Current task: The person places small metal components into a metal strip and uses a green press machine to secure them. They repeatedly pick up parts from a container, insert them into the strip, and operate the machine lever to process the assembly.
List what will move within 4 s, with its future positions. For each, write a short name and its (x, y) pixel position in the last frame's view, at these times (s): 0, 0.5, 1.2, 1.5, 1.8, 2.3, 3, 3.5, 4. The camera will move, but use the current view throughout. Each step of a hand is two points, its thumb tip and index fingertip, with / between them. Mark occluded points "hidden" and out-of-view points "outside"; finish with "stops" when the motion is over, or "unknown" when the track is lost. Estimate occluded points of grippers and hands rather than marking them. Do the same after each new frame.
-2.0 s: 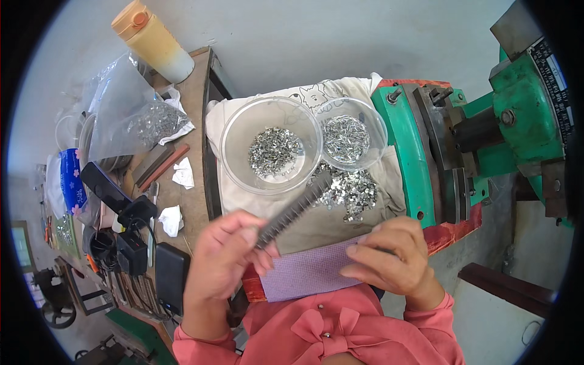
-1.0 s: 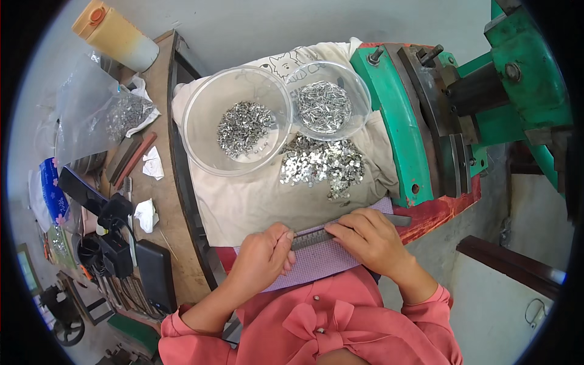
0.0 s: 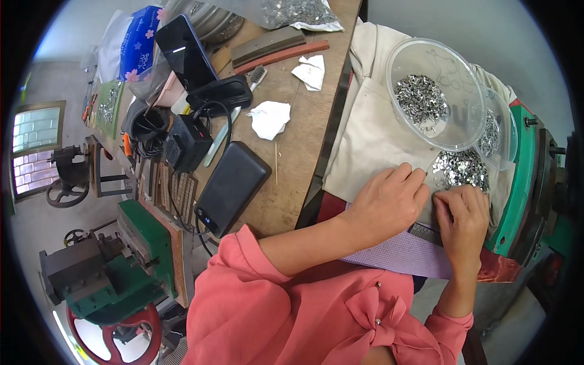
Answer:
left hand: (412, 203)/(412, 198) (391, 231)/(396, 226) (400, 237)/(408, 226) (398, 237)/(407, 222) (395, 219)/(404, 207) (412, 171)/(418, 167) (400, 235)/(410, 233) (401, 233)/(412, 230) (417, 178)/(428, 173)
right hand: (442, 200)/(445, 197) (445, 214)/(450, 211) (420, 238)/(426, 232) (429, 208)/(435, 199) (424, 203)/(429, 198) (426, 235)/(434, 231) (427, 192)/(438, 191) (427, 241)/(435, 236) (439, 190)/(448, 187)

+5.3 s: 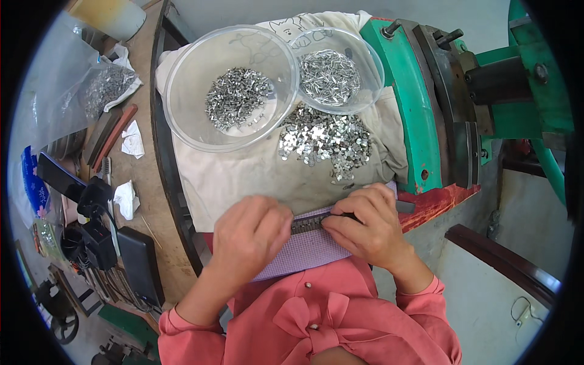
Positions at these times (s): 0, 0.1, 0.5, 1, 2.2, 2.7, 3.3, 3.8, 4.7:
left hand: (281, 218)/(283, 214) (286, 231)/(290, 227) (291, 233)/(295, 229) (296, 235)/(296, 227) (294, 237)/(289, 221) (298, 233)/(295, 223) (304, 232)/(301, 223) (319, 225)/(316, 219) (316, 225)/(315, 218)
right hand: (330, 229)/(332, 223) (331, 228)/(332, 222) (324, 177)/(325, 173) (332, 210)/(335, 202) (319, 169)/(320, 161) (321, 173)/(325, 166) (334, 223)/(336, 217) (341, 190)/(343, 183) (328, 194)/(331, 189)

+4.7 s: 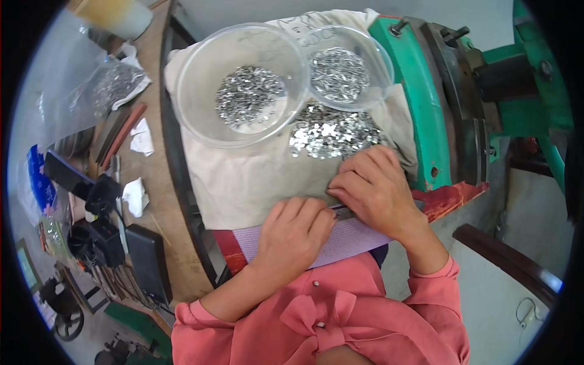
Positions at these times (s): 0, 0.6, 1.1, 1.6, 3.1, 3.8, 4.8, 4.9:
slotted dark metal strip: (340, 213) (340, 213) (340, 213) (340, 213) (330, 214) (327, 215) stops
left hand: (327, 222)/(327, 215) (331, 222)/(333, 219) (332, 227)/(330, 214) (339, 227)/(336, 216) (329, 222)/(329, 209) (318, 226)/(317, 212) (316, 237)/(311, 217) (316, 237)/(311, 218)
right hand: (340, 191)/(342, 186) (352, 210)/(356, 202) (324, 166)/(333, 160) (349, 184)/(353, 177) (356, 186)/(363, 180) (356, 186)/(362, 181) (360, 228)/(358, 218) (357, 227)/(354, 216)

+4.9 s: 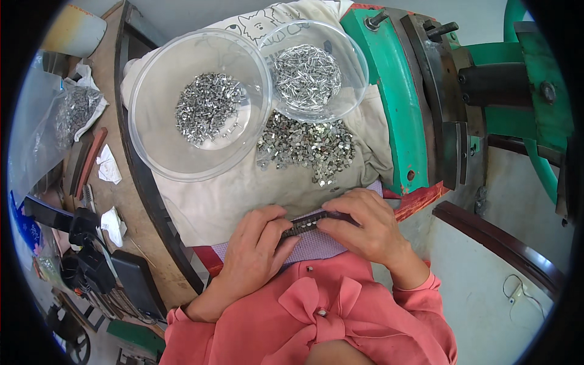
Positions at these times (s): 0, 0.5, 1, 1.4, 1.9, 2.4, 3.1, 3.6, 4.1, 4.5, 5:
slotted dark metal strip: (302, 225) (304, 222) (307, 224) (302, 224) (293, 226) (299, 226) (308, 222) (299, 226) (287, 229) (289, 228) (293, 225)
left hand: (292, 241)/(285, 225) (292, 233)/(293, 228) (295, 229)/(298, 222) (289, 232)/(288, 221) (276, 236)/(277, 229) (282, 232)/(284, 228) (287, 228)/(288, 224) (287, 233)/(286, 225) (261, 243)/(261, 229) (259, 245)/(266, 229) (257, 250)/(280, 230)
right hand: (332, 230)/(328, 221) (319, 230)/(319, 222) (322, 230)/(323, 218) (321, 234)/(321, 223) (313, 233)/(310, 224) (319, 225)/(322, 219) (325, 224)/(329, 217) (319, 227)/(314, 215) (320, 235)/(305, 225) (317, 235)/(301, 227) (322, 226)/(320, 215)

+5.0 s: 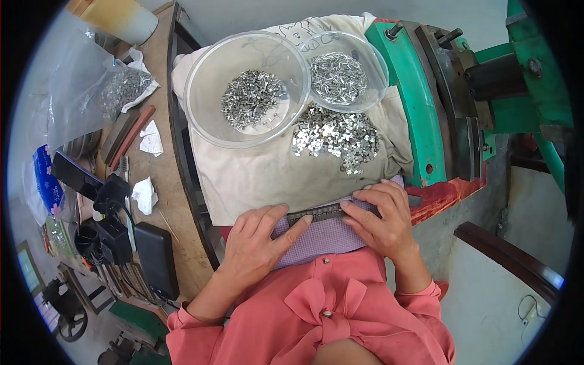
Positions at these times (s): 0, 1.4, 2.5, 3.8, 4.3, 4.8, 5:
slotted dark metal strip: (319, 214) (315, 206) (307, 199) (314, 206) stops
left hand: (282, 239)/(307, 219) (280, 220)/(284, 205) (278, 215)/(283, 190) (290, 218)/(292, 202) (314, 197)/(322, 183) (341, 73)/(337, 52) (335, 67)/(331, 56)
right hand: (346, 220)/(346, 206) (337, 211)/(341, 196) (370, 116)/(373, 106) (324, 88)/(322, 85) (320, 84)/(322, 77) (343, 54)/(336, 59) (343, 53)/(336, 60)

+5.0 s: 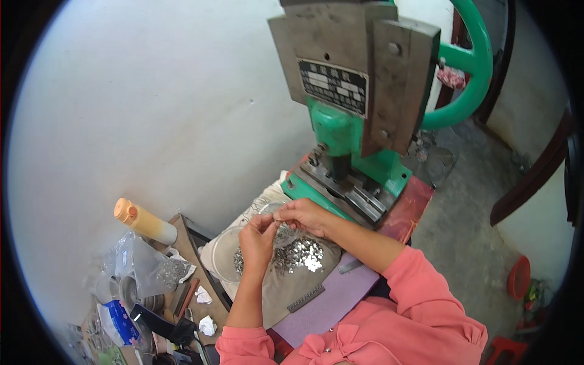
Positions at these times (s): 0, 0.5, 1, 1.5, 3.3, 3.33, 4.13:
left hand: (275, 223)/(271, 218) (275, 222)/(270, 224) (276, 221)/(273, 221) (279, 221)/(278, 220) (285, 317)/(282, 310) (284, 319)/(281, 312) (302, 318)/(294, 311)
right hand: (273, 214)/(274, 219) (274, 218)/(271, 220) (280, 216)/(278, 220) (285, 212)/(285, 216) (310, 255)/(309, 257) (310, 257)/(309, 259) (302, 283)/(302, 281)

